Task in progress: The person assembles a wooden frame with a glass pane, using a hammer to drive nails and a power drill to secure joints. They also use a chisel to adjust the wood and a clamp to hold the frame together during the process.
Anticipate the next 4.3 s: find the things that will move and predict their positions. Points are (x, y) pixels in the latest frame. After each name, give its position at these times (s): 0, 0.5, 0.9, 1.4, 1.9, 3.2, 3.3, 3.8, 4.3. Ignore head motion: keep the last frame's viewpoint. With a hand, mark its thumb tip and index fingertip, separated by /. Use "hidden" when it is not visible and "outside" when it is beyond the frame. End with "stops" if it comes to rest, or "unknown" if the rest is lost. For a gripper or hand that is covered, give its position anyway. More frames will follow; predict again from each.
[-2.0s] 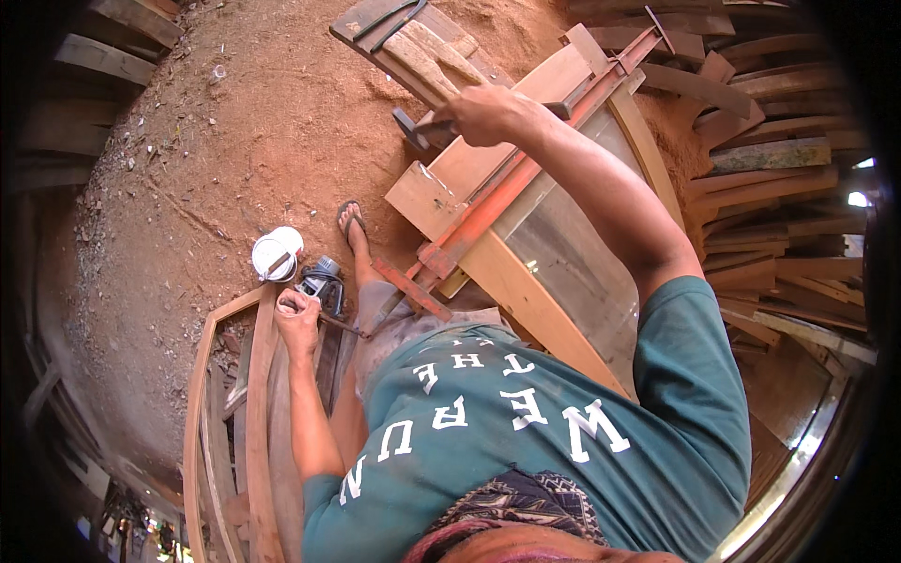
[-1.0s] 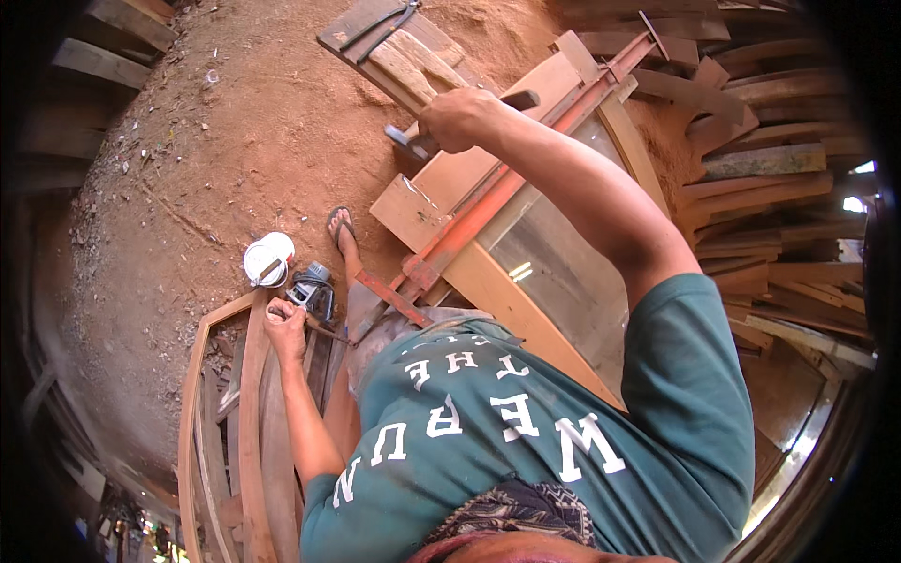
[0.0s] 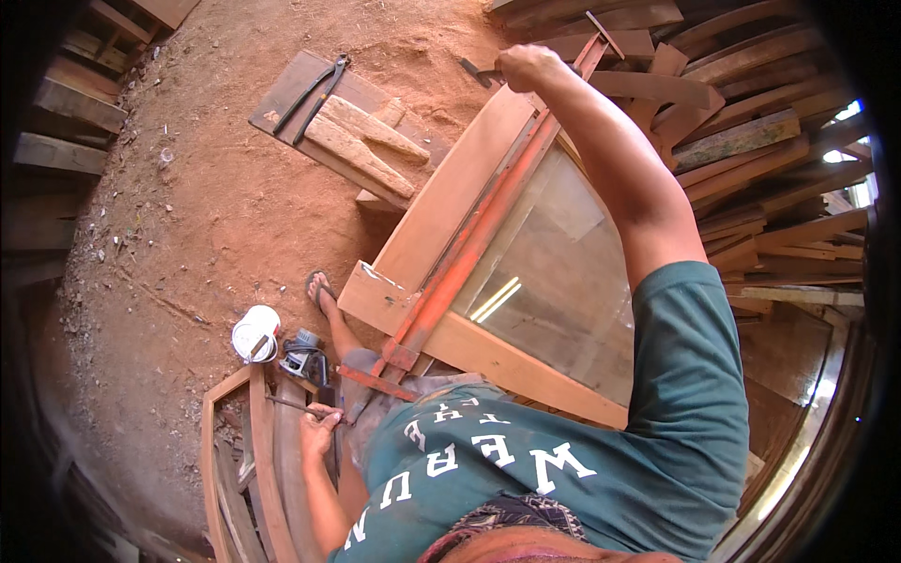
hammer with dark handle: (496, 73) (440, 169) (522, 309) (524, 340) stops
metal crank handle of bar clamp: (304, 408) (302, 402) (302, 392) (302, 389) (302, 389) (302, 400) (306, 406) (324, 435) (331, 438)
left hand: (337, 415)/(334, 410) (319, 405)/(304, 389) (294, 392)/(280, 383) (310, 407)/(298, 397) (323, 425)/(312, 419) (246, 365)/(251, 356) (250, 371)/(254, 363) (298, 419)/(289, 399) (301, 431)/(290, 409)
right hand: (514, 76)/(502, 71) (483, 182)/(475, 171) (521, 334)/(530, 320) (472, 307)/(457, 285) (413, 273)/(377, 267) (447, 353)/(454, 345) (448, 351)/(454, 344) (445, 348)/(455, 337) (457, 324)/(460, 307)

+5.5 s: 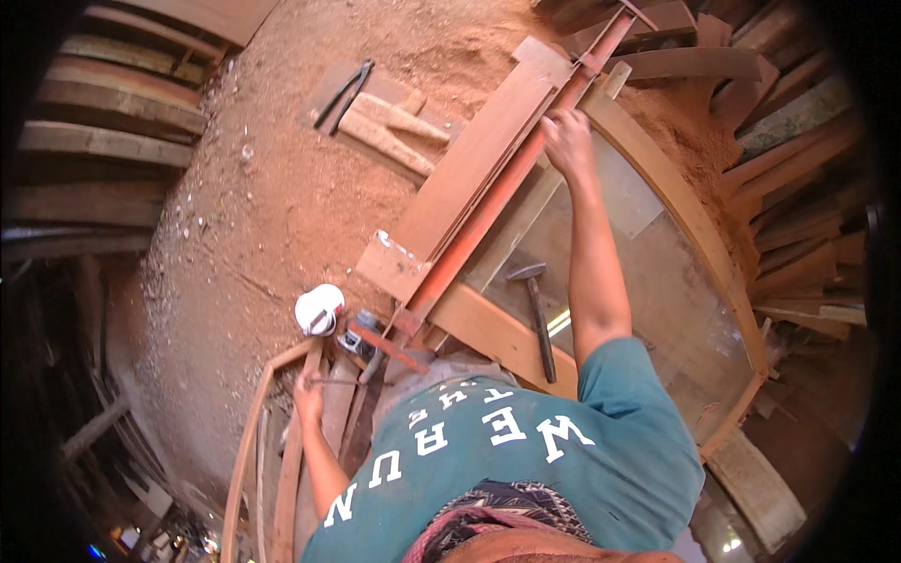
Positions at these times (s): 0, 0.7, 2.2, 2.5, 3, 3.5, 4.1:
metal crank handle of bar clamp: (332, 381) (354, 378) (350, 357) (341, 332) (350, 352) (345, 363) (330, 351)
left hand: (318, 384)/(311, 371) (364, 384)/(355, 385) (369, 370)/(367, 372) (353, 353)/(355, 357) (364, 361)/(362, 363) (357, 369)/(351, 365) (316, 358)/(309, 363)
right hand: (536, 127)/(544, 119) (532, 326)/(549, 312) (550, 418)/(552, 415) (521, 421)/(522, 418) (507, 426)/(509, 423) (473, 396)/(476, 389) (481, 399)/(483, 392)

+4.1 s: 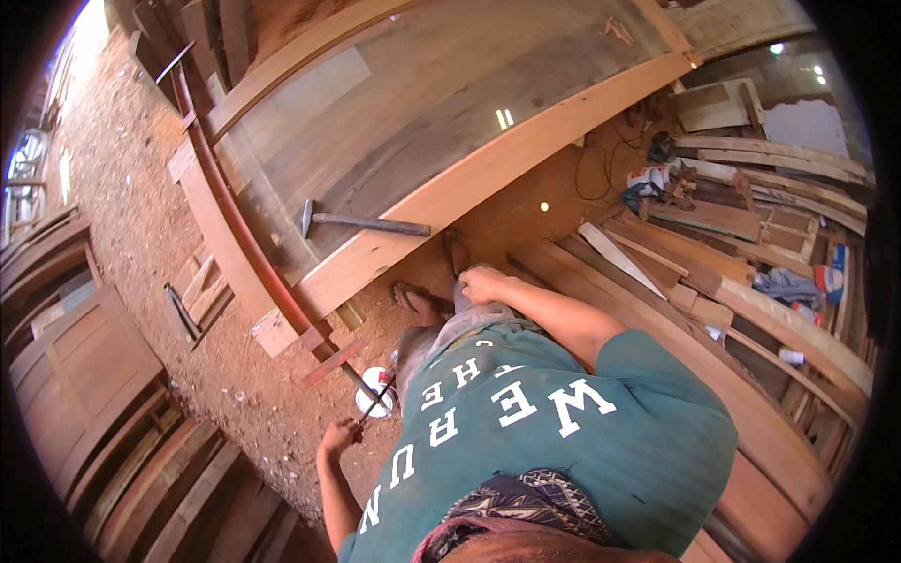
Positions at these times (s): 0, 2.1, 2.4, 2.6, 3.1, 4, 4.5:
blue corded power drill: (632, 198) (632, 198) (632, 198) (632, 198) (630, 195) (613, 185) (601, 149)
right hand: (465, 291)/(464, 285) (605, 234)/(602, 236) (607, 246)/(603, 248) (603, 248)/(601, 251) (636, 182)/(638, 184) (637, 183)/(635, 184) (627, 143)/(624, 148)

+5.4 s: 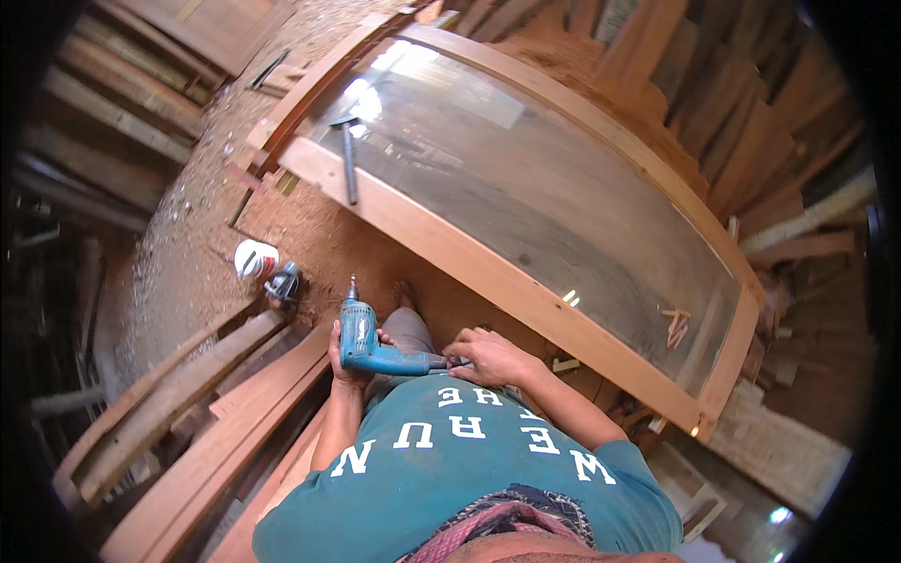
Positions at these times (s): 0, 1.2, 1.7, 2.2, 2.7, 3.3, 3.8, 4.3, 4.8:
blue corded power drill: (377, 352) (240, 106) (253, 94) (254, 99) stops
left hand: (332, 320)/(370, 318) (238, 118)/(233, 104) (256, 79)/(258, 87) (254, 84)/(258, 94) (250, 87)/(256, 96) (244, 87)/(252, 94) (243, 94)/(252, 100) stops
right hand: (453, 374)/(445, 353) (293, 140)/(301, 126) (279, 118)/(287, 106) (273, 115)/(283, 107) (268, 118)/(280, 108) (266, 112)/(275, 100) (270, 113)/(277, 105) stops

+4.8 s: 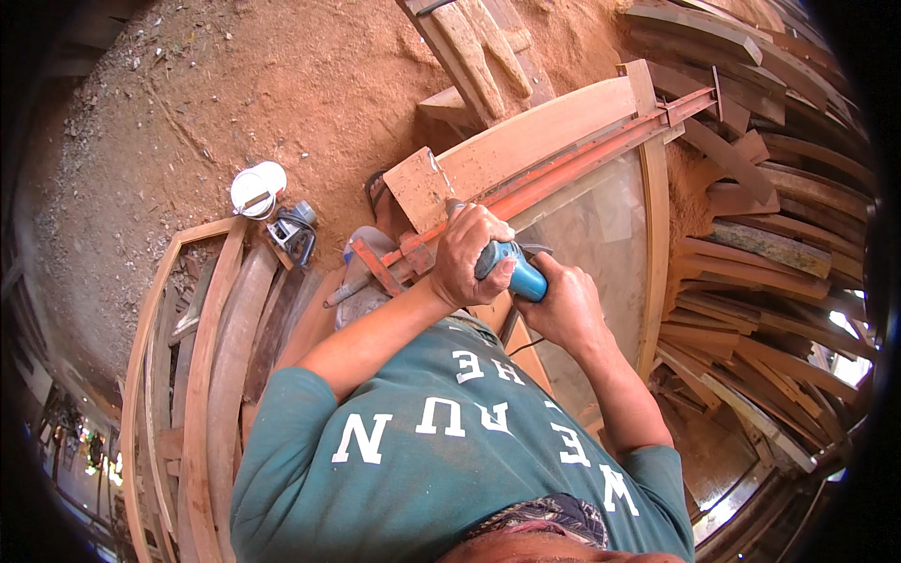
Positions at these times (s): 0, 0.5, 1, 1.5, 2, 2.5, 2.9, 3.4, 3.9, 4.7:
blue corded power drill: (500, 260) (495, 255) (498, 248) (520, 267) (509, 255) (505, 253) (502, 240) (496, 239) (485, 245) (477, 240)
left hand: (516, 262)/(503, 237) (514, 256)/(500, 234) (509, 238)/(503, 229) (545, 271)/(527, 257) (528, 253)/(515, 241) (524, 248)/(506, 238) (510, 229)/(504, 215) (506, 231)/(496, 218) (494, 241)/(484, 221) (488, 242)/(480, 213)
right hand: (525, 298)/(533, 276) (516, 294)/(524, 273) (510, 290)/(522, 272) (526, 317)/(535, 293) (517, 304)/(527, 276) (520, 298)/(527, 275) (528, 289)/(531, 261) (525, 287)/(531, 266) (515, 285)/(523, 264) (510, 274)/(519, 255)

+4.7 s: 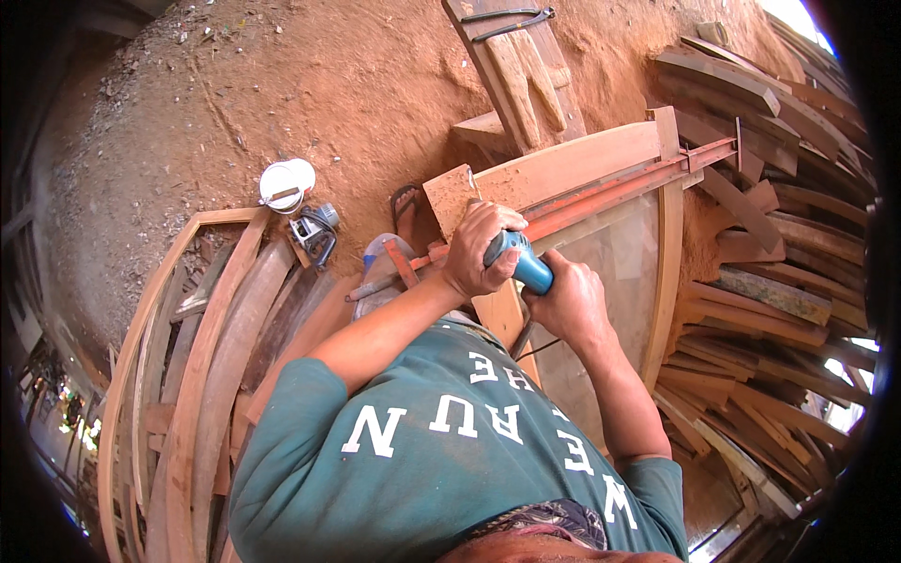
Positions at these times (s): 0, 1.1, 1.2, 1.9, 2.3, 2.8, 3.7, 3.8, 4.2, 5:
blue corded power drill: (510, 253) (572, 270) (628, 311) (760, 220) (725, 177) (720, 174) (717, 172) (718, 172) (718, 169) (713, 164)
left hand: (522, 253)/(516, 229) (587, 253)/(560, 245) (653, 285)/(635, 270) (790, 195)/(759, 189) (749, 155)/(724, 159) (743, 151)/(719, 153) (738, 150)/(717, 154) (739, 151)/(717, 155) (738, 147)/(715, 151) (732, 141)/(707, 143)
right hand: (535, 289)/(544, 273) (565, 316)/(577, 285) (608, 358)/(623, 322) (751, 247)/(746, 246) (719, 199)/(714, 195) (715, 190)/(713, 198) (713, 194)/(710, 201) (714, 193)/(712, 205) (714, 192)/(710, 199) (711, 186)/(708, 192)

